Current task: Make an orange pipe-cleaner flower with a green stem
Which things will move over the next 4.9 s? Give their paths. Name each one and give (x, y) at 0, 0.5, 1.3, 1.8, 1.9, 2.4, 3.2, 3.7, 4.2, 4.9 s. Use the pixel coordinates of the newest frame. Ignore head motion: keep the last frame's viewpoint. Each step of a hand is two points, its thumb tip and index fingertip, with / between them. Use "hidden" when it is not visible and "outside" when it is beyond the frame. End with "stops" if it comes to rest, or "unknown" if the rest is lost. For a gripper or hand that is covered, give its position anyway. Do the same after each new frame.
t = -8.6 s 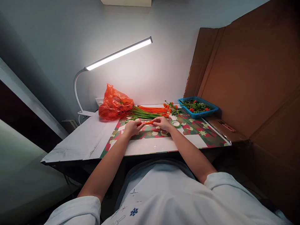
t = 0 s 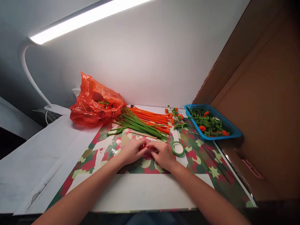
orange pipe cleaner coiled on a wooden stick: (147, 146) (145, 142) (149, 148) (149, 141) (149, 139) (151, 141) (151, 148) (149, 155) (147, 151) (150, 148)
left hand: (148, 148)/(147, 149) (134, 140)/(138, 138) (147, 147)/(144, 154) (139, 142)/(140, 144) (138, 140)/(139, 141) (140, 142)/(142, 141) (141, 144)/(141, 147) (146, 151)/(145, 153) (148, 150)/(138, 157) (147, 148)/(146, 150)
right hand: (151, 149)/(145, 148) (153, 146)/(152, 144) (152, 149)/(147, 150) (158, 142)/(159, 136) (163, 134)/(162, 134) (157, 141)/(159, 145) (156, 144)/(155, 151) (149, 151)/(152, 162) (154, 154)/(152, 156) (152, 148)/(154, 153)

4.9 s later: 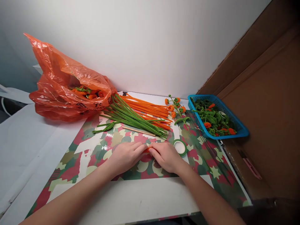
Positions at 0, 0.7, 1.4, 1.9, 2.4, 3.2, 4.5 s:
left hand: (144, 150)/(143, 152) (142, 151)/(139, 159) (144, 153)/(144, 154) (142, 152)/(145, 154) (143, 151)/(144, 153) (145, 154)/(142, 158) (145, 153)/(140, 157)
right hand: (149, 150)/(152, 155) (146, 154)/(148, 158) (149, 153)/(147, 157) (148, 155)/(147, 158) (148, 152)/(147, 155) (149, 153)/(148, 161) (149, 153)/(150, 161)

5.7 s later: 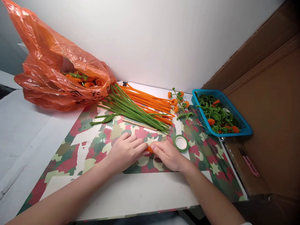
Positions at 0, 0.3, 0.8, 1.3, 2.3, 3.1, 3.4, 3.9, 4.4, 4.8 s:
orange pipe cleaner coiled on a wooden stick: (150, 149) (149, 149) (149, 145) (144, 141) (147, 144) (145, 146) (148, 147) (149, 151) (144, 150) (144, 154)
left hand: (148, 149)/(143, 150) (147, 148)/(141, 152) (145, 146)/(140, 148) (134, 140)/(135, 137) (141, 144)/(141, 143) (139, 146)/(135, 150) (138, 146)/(136, 148) (141, 149)/(139, 149) (140, 150)/(131, 159) (141, 155)/(128, 166)
right hand: (152, 145)/(157, 157) (151, 149)/(151, 157) (154, 142)/(151, 145) (156, 141)/(165, 154) (155, 142)/(160, 153) (150, 146)/(151, 150) (154, 139)/(161, 153) (151, 144)/(156, 159) (149, 150)/(155, 156) (149, 155)/(152, 158)

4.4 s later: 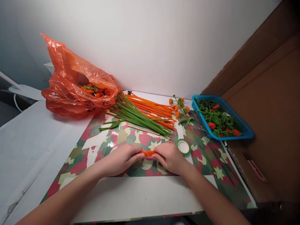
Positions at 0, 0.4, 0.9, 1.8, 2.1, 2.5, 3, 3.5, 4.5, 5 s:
orange pipe cleaner coiled on a wooden stick: (149, 153) (148, 157) (155, 148) (150, 151) (149, 153) (148, 156) (150, 152) (152, 146) (152, 151) (150, 152)
left hand: (144, 153)/(136, 162) (146, 158)/(134, 168) (143, 147)/(140, 149) (144, 150)/(136, 154) (146, 154)/(138, 155) (145, 156)/(145, 157) (146, 154)/(148, 149) (141, 145)/(141, 147) (146, 152)/(143, 154) (150, 153)/(145, 156)
right hand: (153, 153)/(159, 160) (154, 158)/(155, 162) (165, 134)/(161, 153) (156, 152)/(158, 154) (153, 156)/(153, 157) (149, 158)/(148, 160) (153, 154)/(154, 155) (159, 144)/(160, 145) (156, 153)/(157, 157) (152, 154)/(151, 157)

